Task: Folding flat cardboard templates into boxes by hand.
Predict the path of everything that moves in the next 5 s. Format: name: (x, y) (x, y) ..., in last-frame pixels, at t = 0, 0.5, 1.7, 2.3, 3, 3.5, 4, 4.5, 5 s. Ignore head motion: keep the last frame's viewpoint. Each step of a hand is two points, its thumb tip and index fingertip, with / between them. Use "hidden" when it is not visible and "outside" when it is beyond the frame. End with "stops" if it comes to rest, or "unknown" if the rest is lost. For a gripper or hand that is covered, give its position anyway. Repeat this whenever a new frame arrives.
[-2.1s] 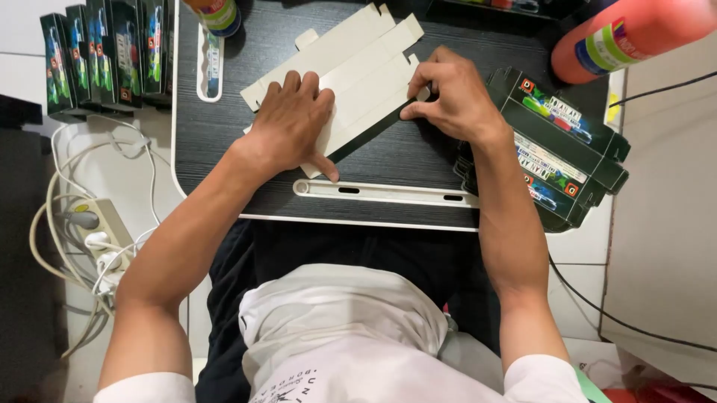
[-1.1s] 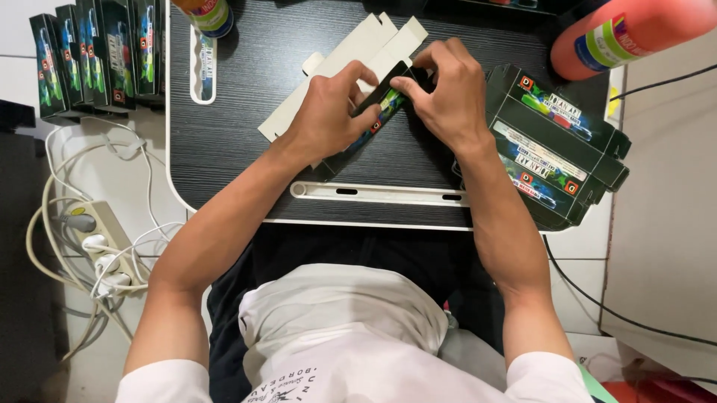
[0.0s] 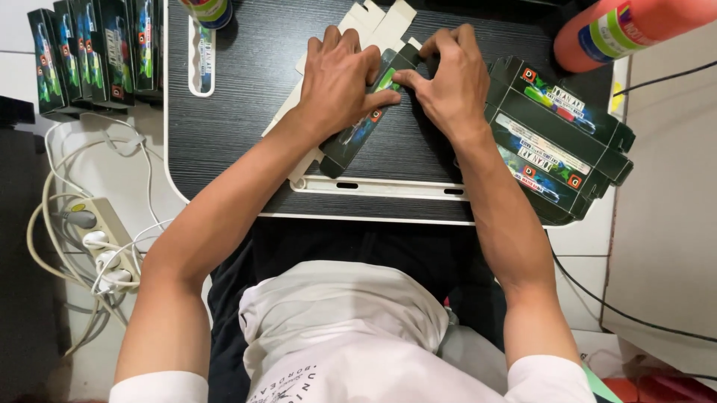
left hand: (403, 100)/(366, 81) (376, 140)/(369, 81) (354, 171)/(368, 85) (354, 158)/(369, 82) (350, 169)/(369, 79) (348, 168)/(371, 80) (348, 166)/(373, 81) (347, 168)/(373, 83) (379, 132)/(359, 75)
right hand: (393, 75)/(425, 58) (393, 75)/(426, 58) (392, 81)/(434, 58) (393, 81)/(426, 88) (351, 159)/(390, 105) (371, 123)/(409, 80) (386, 97)/(427, 62) (396, 75)/(430, 61) (401, 75)/(420, 51)

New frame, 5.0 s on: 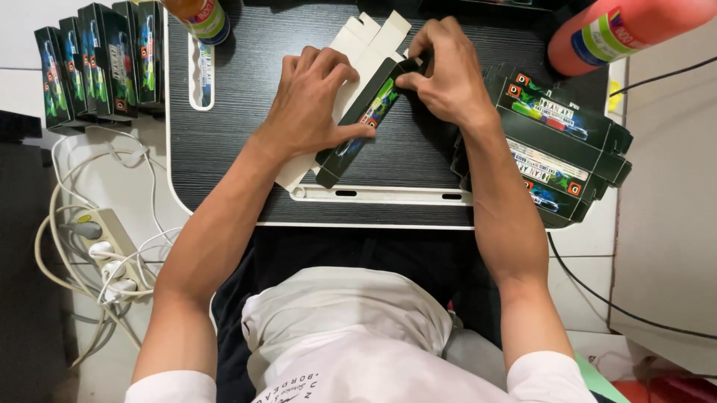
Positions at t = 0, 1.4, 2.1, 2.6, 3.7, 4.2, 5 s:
left hand: (376, 139)/(354, 84) (354, 136)/(365, 86) (363, 137)/(361, 87) (362, 141)/(362, 89) (361, 172)/(367, 86) stops
right hand: (397, 82)/(415, 58) (378, 80)/(403, 53) (366, 134)/(404, 94) (382, 87)/(427, 67) (362, 166)/(397, 70) (374, 143)/(401, 61) (389, 80)/(424, 48)

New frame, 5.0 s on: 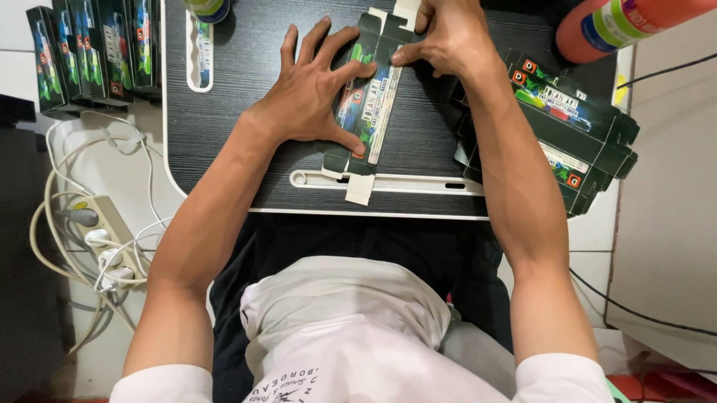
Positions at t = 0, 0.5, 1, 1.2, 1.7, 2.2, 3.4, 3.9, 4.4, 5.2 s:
dark green printed cardboard box template with white inside: (366, 96) (364, 96) (362, 98) (362, 98) (361, 100) (361, 99) (368, 111) (364, 95) (392, 83) (343, 64)
left hand: (361, 160)/(370, 73) (360, 158)/(368, 71) (353, 160)/(366, 75) (357, 158)/(366, 72) (354, 162)/(366, 74) (351, 160)/(366, 77) (373, 89)/(375, 47) (344, 62)/outside (363, 169)/(376, 66) (332, 120)/(321, 109)
right hand: (392, 65)/(428, 31) (422, 186)/(424, 131) (414, 120)/(434, 93) (363, 155)/(391, 108) (369, 135)/(405, 85) (391, 57)/(427, 50) (399, 50)/(408, 31) (381, 65)/outside (423, 51)/(412, 3) (394, 42)/(395, 16)

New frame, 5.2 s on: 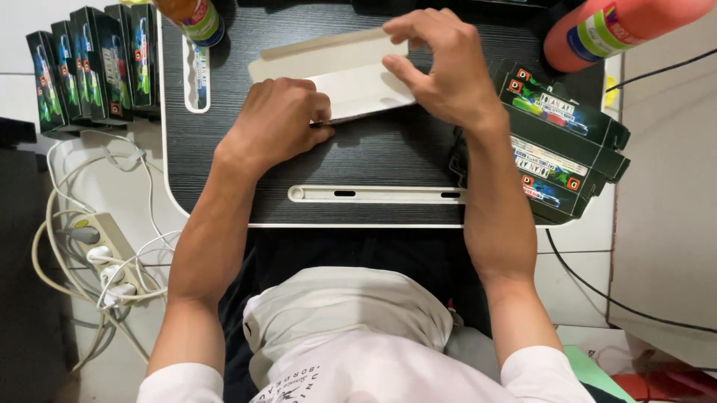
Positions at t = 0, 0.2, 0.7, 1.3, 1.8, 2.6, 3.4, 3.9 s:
dark green printed cardboard box template with white inside: (336, 81) (333, 87) (344, 95) (348, 99) (354, 95) stops
left hand: (327, 133)/(316, 123) (346, 129)/(337, 128) (362, 112)/(359, 73) (366, 117)/(354, 96) (364, 125)/(355, 100) (354, 127)/(357, 97) (349, 138)/(358, 99) (349, 137)/(357, 100)
right hand: (385, 59)/(385, 35) (376, 91)/(392, 57) (364, 96)/(381, 51) (368, 103)/(411, 70) (381, 66)/(419, 69) (358, 126)/(393, 119) (366, 110)/(413, 79) (387, 65)/(425, 60)

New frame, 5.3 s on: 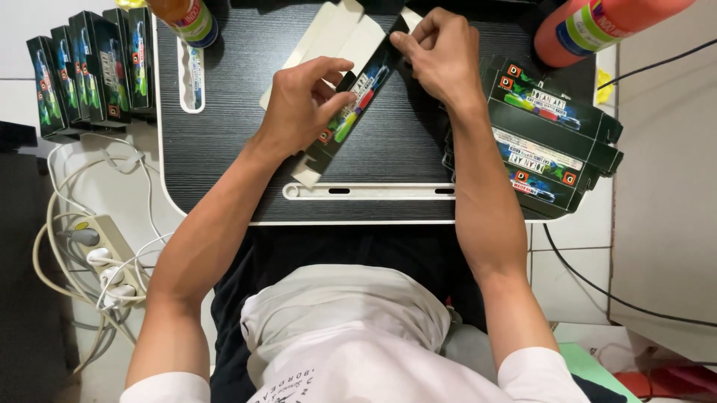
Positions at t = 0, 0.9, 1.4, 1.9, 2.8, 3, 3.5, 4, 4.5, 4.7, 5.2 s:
dark green printed cardboard box template with white inside: (342, 90) (347, 120) (357, 114) (357, 113) (362, 121) (357, 125) (359, 129) (358, 137) (355, 131) stops
left hand: (355, 98)/(352, 68) (321, 53)/(300, 5) (311, 33)/(310, 58) (314, 52)/(309, 47) (315, 48)/(313, 38) (309, 51)/(319, 34) (320, 68)/(332, 60) (338, 79)/(333, 76) (352, 68)/(343, 75) (355, 76)/(343, 73) (332, 50)/(340, 45)
right hand: (393, 37)/(413, 48) (398, 71)/(385, 2) (382, 56)/(390, 9) (380, 56)/(386, 9) (379, 53)/(387, 17) (372, 55)/(375, 34) (373, 56)/(378, 44) (362, 66)/(367, 56) (369, 61)/(374, 51) (370, 64)/(374, 50) (366, 59)/(373, 48)

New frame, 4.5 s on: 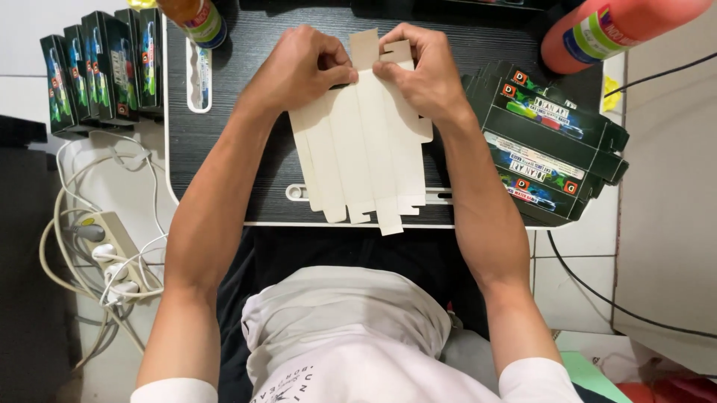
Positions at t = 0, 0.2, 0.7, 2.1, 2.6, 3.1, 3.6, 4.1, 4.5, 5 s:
left hand: (357, 75)/(348, 81) (360, 82)/(349, 79) (338, 57)/(346, 52) (358, 75)/(350, 78) (357, 72)/(348, 76) (366, 59)/(363, 54) (364, 49)/(355, 49) (370, 56)/(364, 46) (359, 45)/(353, 47) (358, 45)/(355, 34)
right hand: (374, 68)/(379, 58) (375, 71)/(379, 57) (372, 66)/(378, 55) (362, 74)/(378, 51) (361, 71)/(380, 50) (375, 41)/(380, 40) (364, 62)/(376, 51) (363, 67)/(373, 56) stops

